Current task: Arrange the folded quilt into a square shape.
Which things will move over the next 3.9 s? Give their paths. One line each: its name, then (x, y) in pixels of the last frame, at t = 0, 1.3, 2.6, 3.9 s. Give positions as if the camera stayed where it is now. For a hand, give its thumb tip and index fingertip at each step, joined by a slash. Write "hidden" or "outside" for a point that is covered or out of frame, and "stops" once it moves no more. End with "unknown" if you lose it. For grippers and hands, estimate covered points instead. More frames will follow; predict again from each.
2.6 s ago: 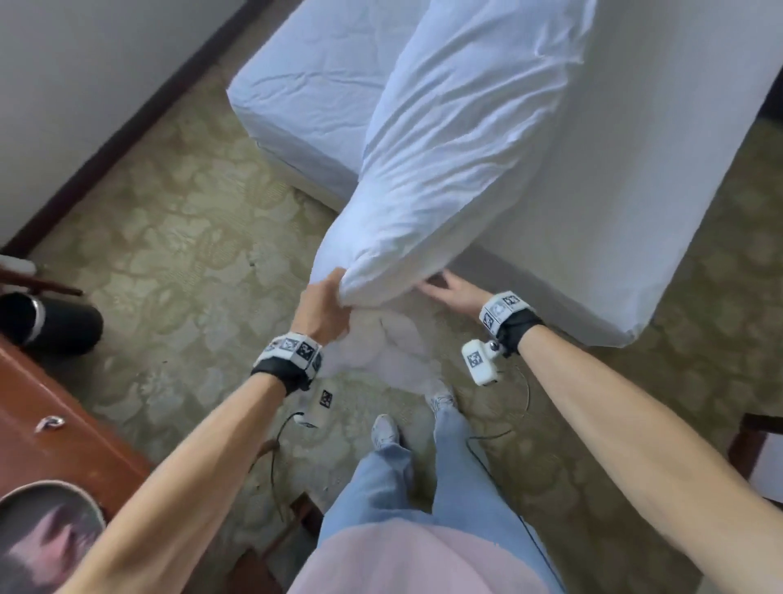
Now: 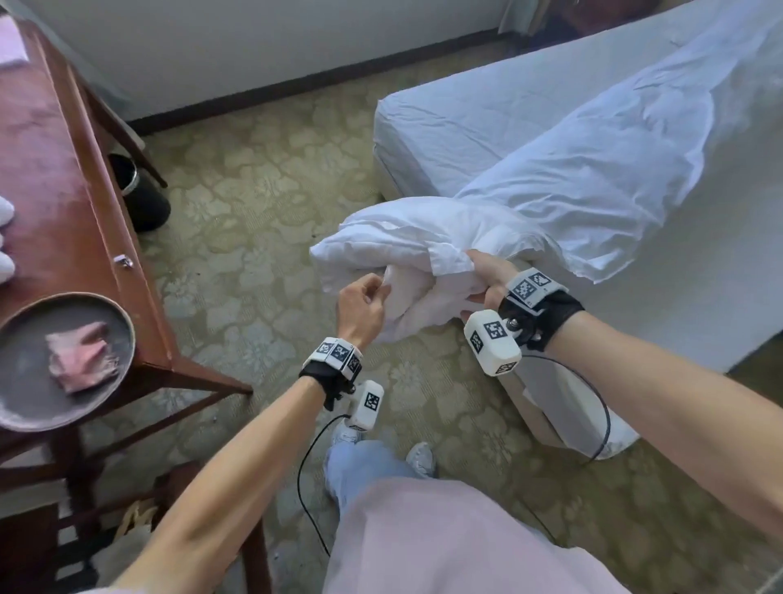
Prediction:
white quilt: (575, 184) (630, 142) (684, 93) (661, 113)
left hand: (390, 286)/(382, 300) (369, 237)/(392, 238) (616, 124)/(610, 98) (598, 131)/(598, 110)
right hand: (458, 254)/(455, 265) (531, 241)/(516, 259) (641, 149)/(682, 151) (622, 167)/(658, 166)

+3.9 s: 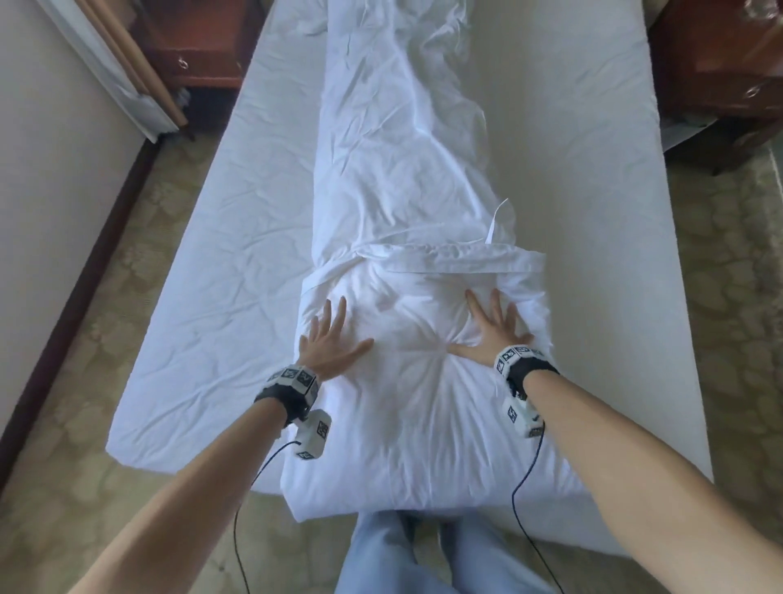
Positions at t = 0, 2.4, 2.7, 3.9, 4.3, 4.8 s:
white quilt: (410, 245) outside (420, 414) (387, 134) (398, 141) (396, 163)
left hand: (374, 341)/(344, 299) outside (334, 507)/(184, 417) (369, 287)/(344, 219) (369, 256)/(357, 189) (361, 284)/(319, 227)
right hand: (442, 348)/(468, 293) outside (462, 527)/(558, 435) (410, 220)/(436, 166) (413, 198)/(433, 155) (476, 233)/(511, 191)

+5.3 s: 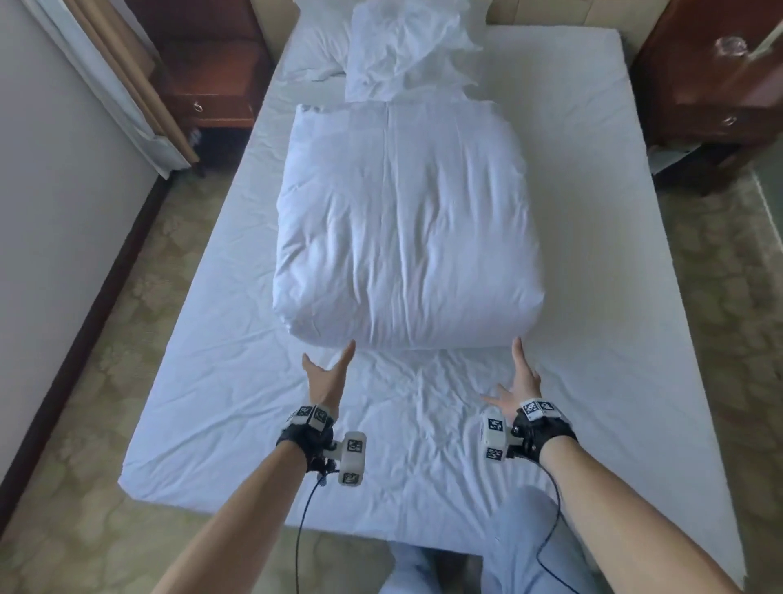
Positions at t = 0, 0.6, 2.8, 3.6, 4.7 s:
white quilt: (406, 220) (406, 217) (428, 483) (428, 299) (437, 152)
left hand: (355, 340)/(304, 353) (329, 305)/(326, 331) outside (373, 411)/(372, 306) (379, 206)/(376, 138)
right hand: (510, 335)/(530, 362) (512, 299)/(537, 341) outside (462, 337)/(528, 264) (453, 198)/(482, 161)

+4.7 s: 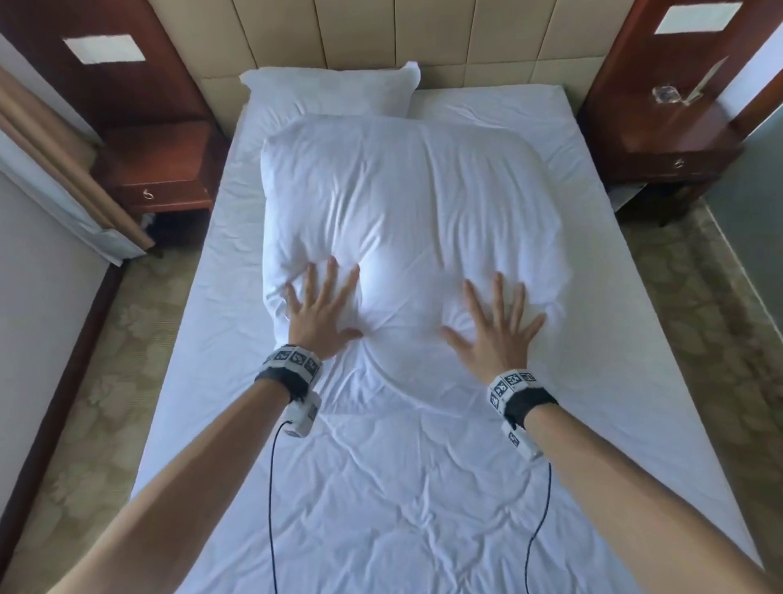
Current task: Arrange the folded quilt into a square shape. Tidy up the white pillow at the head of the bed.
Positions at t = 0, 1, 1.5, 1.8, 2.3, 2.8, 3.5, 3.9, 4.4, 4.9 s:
white quilt: (414, 251) (405, 259) (399, 264) stops
left hand: (362, 339)/(350, 270) (395, 350)/(390, 294) (366, 377)/(367, 320) (273, 488)/(255, 419) outside outside outside outside/(7, 106) (153, 72)/(171, 51) (292, 71)/(311, 55)
right hand: (444, 330)/(469, 286) (434, 346)/(448, 296) (457, 345)/(467, 311) (347, 423)/(359, 391) outside outside outside (45, 164)/(78, 151) (190, 111)/(219, 105) (309, 86)/(328, 122)

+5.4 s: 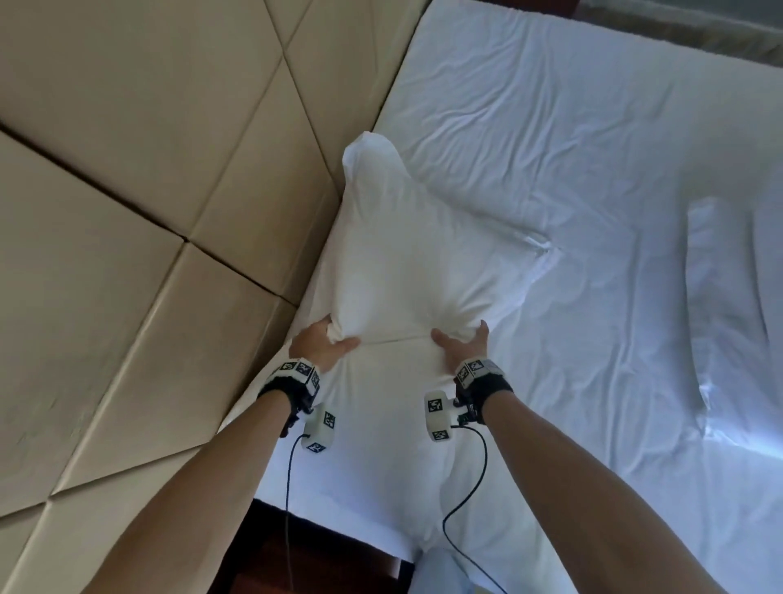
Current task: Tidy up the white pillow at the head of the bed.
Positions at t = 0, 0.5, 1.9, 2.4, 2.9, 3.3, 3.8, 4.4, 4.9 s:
white pillow: (391, 337) (425, 382) outside outside outside hidden outside outside outside
left hand: (364, 337)/(341, 323) (363, 393)/(361, 397) outside outside outside unknown
right hand: (435, 334)/(485, 324) (482, 394)/(518, 359) outside outside outside unknown

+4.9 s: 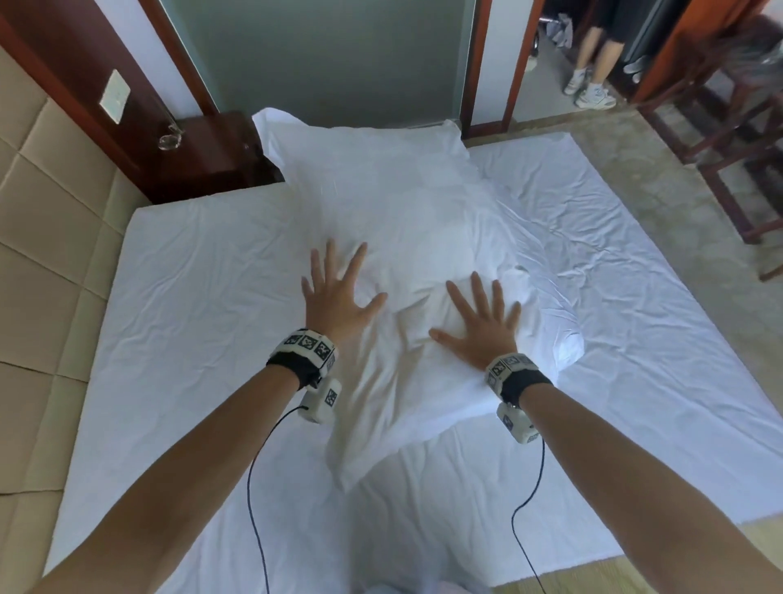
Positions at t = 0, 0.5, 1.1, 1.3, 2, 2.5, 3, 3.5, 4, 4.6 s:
white quilt: (551, 312) (551, 312) (551, 312) (551, 312) (551, 312) (355, 309) (386, 314) (406, 318) (372, 315) (418, 280)
white pillow: (404, 282) (420, 278) (450, 239) (454, 245) (449, 329) stops
left hand: (383, 293)/(360, 246) (394, 267)/(346, 224) (433, 204)/(386, 177) (458, 217)/(397, 188) (286, 326)/(269, 328) (341, 373)/(328, 368) (332, 379)/(319, 365) (351, 373)/(344, 371) (311, 396)/(314, 382) (322, 417)/(324, 406)
right hand: (431, 331)/(452, 283) (470, 263)/(511, 232) (513, 196)/(535, 164) (516, 216)/(540, 197) (522, 368)/(554, 373) (381, 428)/(380, 441) (337, 426)/(342, 419) (359, 423)/(362, 418) (303, 455)/(313, 422) (382, 417)/(354, 376)

